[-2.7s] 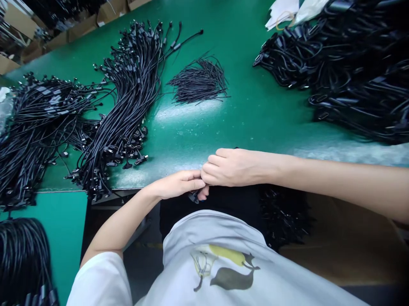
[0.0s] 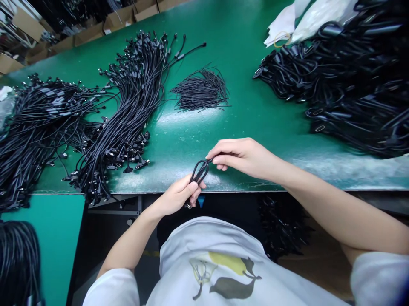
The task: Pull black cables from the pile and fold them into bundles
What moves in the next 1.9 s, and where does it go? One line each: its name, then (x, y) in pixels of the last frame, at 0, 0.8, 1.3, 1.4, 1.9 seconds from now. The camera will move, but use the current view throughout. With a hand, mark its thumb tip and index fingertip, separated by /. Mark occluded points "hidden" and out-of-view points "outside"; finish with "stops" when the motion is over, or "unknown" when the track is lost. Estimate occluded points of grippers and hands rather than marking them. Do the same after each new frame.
black cable: (196, 178) (201, 187) (194, 176) (196, 174) (186, 165)
left hand: (200, 181)/(204, 187) (203, 183)/(202, 191) (191, 182)/(192, 192) (190, 180)/(192, 191) (187, 169)/(188, 180)
right hand: (213, 159)/(209, 163) (207, 184)/(199, 177) (217, 175)/(208, 156) (221, 172)/(210, 152) (232, 115)/(232, 118)

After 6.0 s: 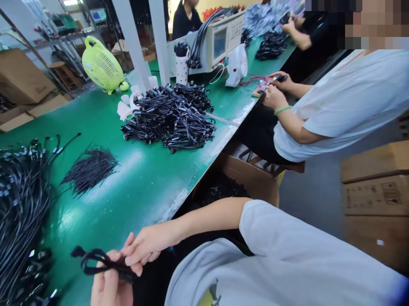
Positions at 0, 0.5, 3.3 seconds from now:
black cable: (107, 263) (138, 226) hidden
left hand: (109, 259)/(113, 257) (120, 250)/(110, 238) outside
right hand: (125, 270)/(140, 274) (138, 228)/(140, 217) (142, 214)/(139, 206)

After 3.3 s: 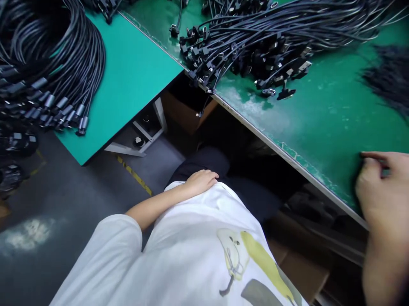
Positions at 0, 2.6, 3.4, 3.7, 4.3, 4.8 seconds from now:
right hand: (363, 160)/(358, 153) outside outside outside outside outside

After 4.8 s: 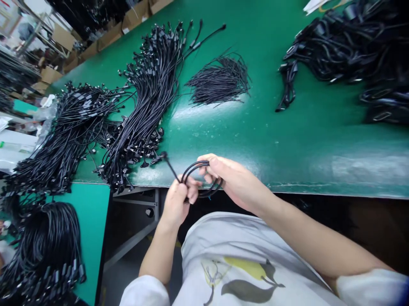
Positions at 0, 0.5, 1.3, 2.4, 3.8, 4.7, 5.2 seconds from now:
black cable: (199, 177) (199, 174) (207, 187) (215, 184) hidden (201, 166) (204, 164)
left hand: (186, 181)/(196, 183) (184, 177)/(192, 181) (225, 208)/(221, 209) (223, 189)/(230, 196) (220, 196)/(219, 208) (203, 170)/(211, 167) (200, 176)/(209, 166)
right hand: (209, 156)/(197, 162) (209, 157)/(195, 160) (193, 176)/(192, 173) (198, 158)/(196, 156) (222, 197)/(227, 197) (238, 148)/(233, 147) (203, 186)/(201, 183)

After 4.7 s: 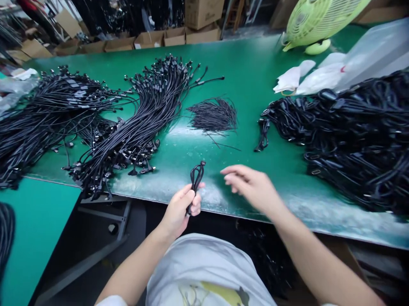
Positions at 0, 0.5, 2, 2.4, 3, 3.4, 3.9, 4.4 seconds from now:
black cable: (195, 184) (197, 183) (196, 189) (213, 199) (191, 205) (196, 191) (192, 193) (191, 192)
thin black twist tie: hidden hidden hidden hidden (192, 204) (195, 197) (191, 197) (189, 198)
left hand: (197, 189)/(202, 187) (191, 194)/(200, 185) (190, 193)/(203, 185) (202, 216)/(215, 217) (193, 208)/(205, 201) (195, 202)/(203, 189) (193, 196)/(199, 188) (193, 196)/(201, 192)
right hand: (228, 174)/(223, 172) (195, 204)/(191, 201) (196, 201)/(203, 208) unknown

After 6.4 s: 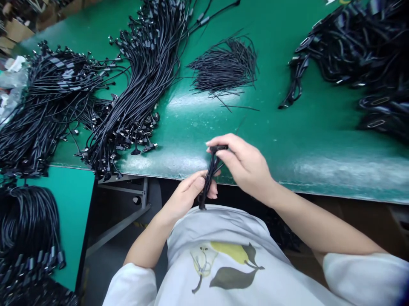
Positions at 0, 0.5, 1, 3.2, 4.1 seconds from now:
black cable: (210, 175) (210, 180) (177, 156) hidden hidden
thin black twist tie: (208, 176) (205, 178) (174, 156) hidden hidden
left hand: (204, 174)/(217, 179) (202, 167)/(215, 189) (174, 156)/(184, 159) (97, 136)/(98, 129) (75, 127)/(84, 123)
right hand: (215, 153)/(203, 150) (217, 144)/(206, 152) (191, 182)/(189, 176) (224, 87)/(223, 88) (105, 37)/(104, 47)

